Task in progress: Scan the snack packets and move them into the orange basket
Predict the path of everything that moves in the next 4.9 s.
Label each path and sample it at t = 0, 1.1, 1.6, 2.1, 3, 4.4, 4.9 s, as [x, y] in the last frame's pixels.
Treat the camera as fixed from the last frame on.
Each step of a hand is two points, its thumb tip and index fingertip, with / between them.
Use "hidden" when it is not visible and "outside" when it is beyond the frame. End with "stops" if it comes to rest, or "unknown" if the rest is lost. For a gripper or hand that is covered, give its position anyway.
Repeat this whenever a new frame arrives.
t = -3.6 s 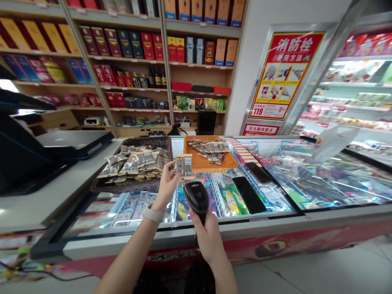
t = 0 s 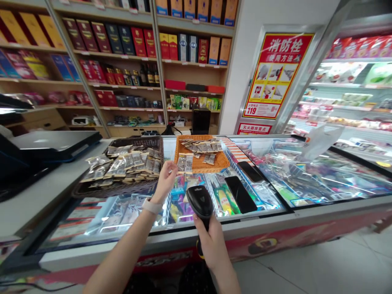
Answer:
black handheld barcode scanner: [201, 205] [182, 211] [181, 211] [183, 211] [176, 208] [210, 202] [226, 203]
small clear snack packet: [185, 163] [171, 179] [170, 178] [175, 178] [149, 157] hidden hidden
left hand: [181, 168]/[175, 168] [170, 193]/[164, 190] [170, 193]/[164, 182] [172, 191]/[168, 177] [145, 170]/[142, 157] [173, 145]/[175, 144] unknown
right hand: [194, 214]/[192, 207] [174, 222]/[176, 215] [174, 221]/[175, 214] [175, 221]/[179, 211] [167, 219]/[170, 213] [205, 210]/[203, 202] [222, 210]/[219, 201]

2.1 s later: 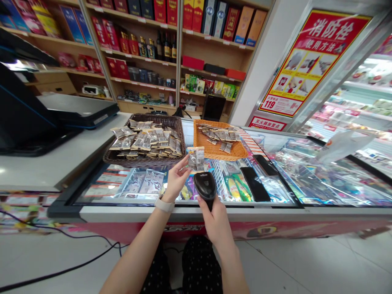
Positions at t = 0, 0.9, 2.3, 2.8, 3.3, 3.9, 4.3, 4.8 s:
black handheld barcode scanner: [206, 189] [199, 185] [231, 186] [244, 188] [242, 187] [196, 188] [193, 191] [191, 190]
small clear snack packet: [196, 158] [176, 134] hidden hidden hidden hidden hidden hidden
small clear snack packet: [226, 147] [226, 147] [226, 147] [226, 143] [227, 138] [183, 159] [180, 160] [180, 160]
left hand: [193, 170]/[189, 156] [172, 146]/[167, 133] [194, 126]/[195, 126] unknown
right hand: [200, 196]/[200, 188] [193, 193]/[192, 189] [228, 191]/[223, 184] [241, 194]/[237, 186] [239, 192]/[234, 185] [191, 195]/[189, 187] [187, 200]/[186, 194] [186, 200]/[186, 193]

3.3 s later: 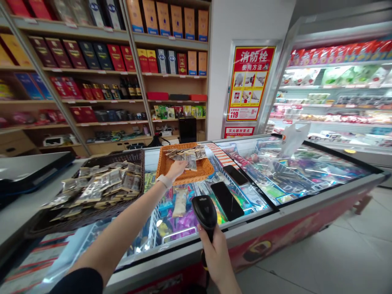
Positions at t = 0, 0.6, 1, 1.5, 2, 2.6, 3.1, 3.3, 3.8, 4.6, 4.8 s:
black handheld barcode scanner: [206, 215] [148, 238] [149, 242] [148, 241] [145, 240] [111, 249] [155, 227] [182, 218] [196, 217] [170, 226] [153, 239]
small clear snack packet: [190, 162] [138, 201] [135, 204] [135, 205] [115, 201] hidden hidden hidden hidden hidden hidden
small clear snack packet: hidden hidden hidden hidden hidden hidden hidden hidden hidden [156, 174] [145, 192]
left hand: [190, 160]/[188, 166] [137, 209]/[140, 212] [133, 212]/[140, 213] [134, 212]/[138, 217] [110, 213]/[118, 206] [99, 179]/[97, 180] [146, 166]/[148, 161] [172, 167]/[173, 165] [181, 158]/[178, 158] [154, 182]/[143, 186] [146, 207]/[137, 196]
right hand: [201, 225]/[199, 214] [138, 253]/[142, 237] [138, 259]/[143, 247] [137, 259]/[144, 245] [134, 256]/[140, 242] [97, 270]/[100, 261] [146, 241]/[147, 231] [175, 230]/[174, 222] [192, 229]/[194, 221] [162, 243]/[163, 229] [141, 258]/[145, 240]

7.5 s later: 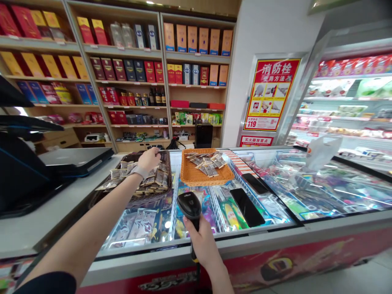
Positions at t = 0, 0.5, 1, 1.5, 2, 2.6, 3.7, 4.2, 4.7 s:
black handheld barcode scanner: [190, 209] [224, 207] [224, 207] [203, 208] [184, 221] [183, 222] [184, 205] [221, 201] [222, 202]
small clear snack packet: hidden hidden hidden [182, 167] [172, 192] [169, 194] hidden hidden hidden
right hand: [186, 216]/[184, 212] [222, 211]/[217, 210] [223, 211]/[217, 212] [198, 216]/[194, 212] [178, 231]/[178, 225] [177, 233]/[177, 227] [179, 214]/[178, 208] [217, 208]/[214, 201] [218, 208]/[216, 200]

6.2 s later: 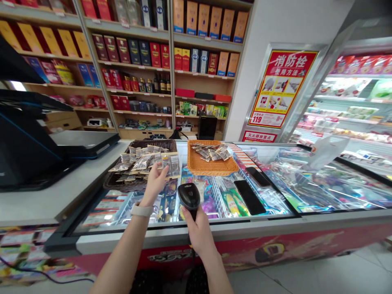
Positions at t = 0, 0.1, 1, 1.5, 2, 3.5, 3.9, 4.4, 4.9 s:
black handheld barcode scanner: [190, 199] [188, 199] [213, 198] [226, 193] [226, 194] [197, 204] [197, 203] [188, 202] [190, 201]
small clear snack packet: [171, 164] [159, 153] hidden hidden hidden hidden hidden hidden hidden
small clear snack packet: hidden hidden hidden hidden hidden [188, 177] [188, 174] [143, 148] hidden
left hand: [170, 165]/[165, 164] [159, 155]/[155, 155] [191, 151]/[187, 149] unknown
right hand: [184, 207]/[184, 198] [182, 208]/[181, 201] [210, 203]/[206, 198] [224, 199]/[219, 194] [224, 199]/[219, 193] [192, 212]/[191, 206] [191, 211]/[190, 203] [182, 212]/[180, 204] [186, 208]/[184, 201]

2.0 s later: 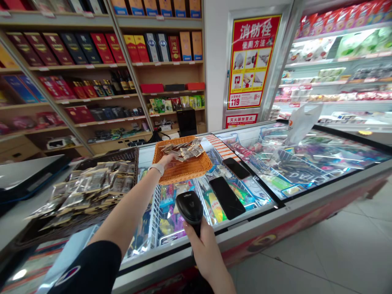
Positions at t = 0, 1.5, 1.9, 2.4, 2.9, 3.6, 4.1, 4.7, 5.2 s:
black handheld barcode scanner: [190, 211] [152, 237] [147, 240] [130, 246] [137, 240] [189, 218] [188, 217] [156, 234] [158, 234]
small clear snack packet: hidden [143, 199] [140, 197] [73, 177] hidden hidden hidden hidden hidden
small clear snack packet: hidden hidden hidden hidden hidden hidden [168, 153] [148, 195] [148, 197]
right hand: [185, 221]/[184, 211] [141, 254]/[148, 240] [134, 258]/[142, 240] [113, 272]/[124, 249] [123, 259]/[133, 239] [184, 232]/[184, 221] [182, 228]/[180, 220] [145, 251]/[153, 232] [146, 252]/[154, 232]

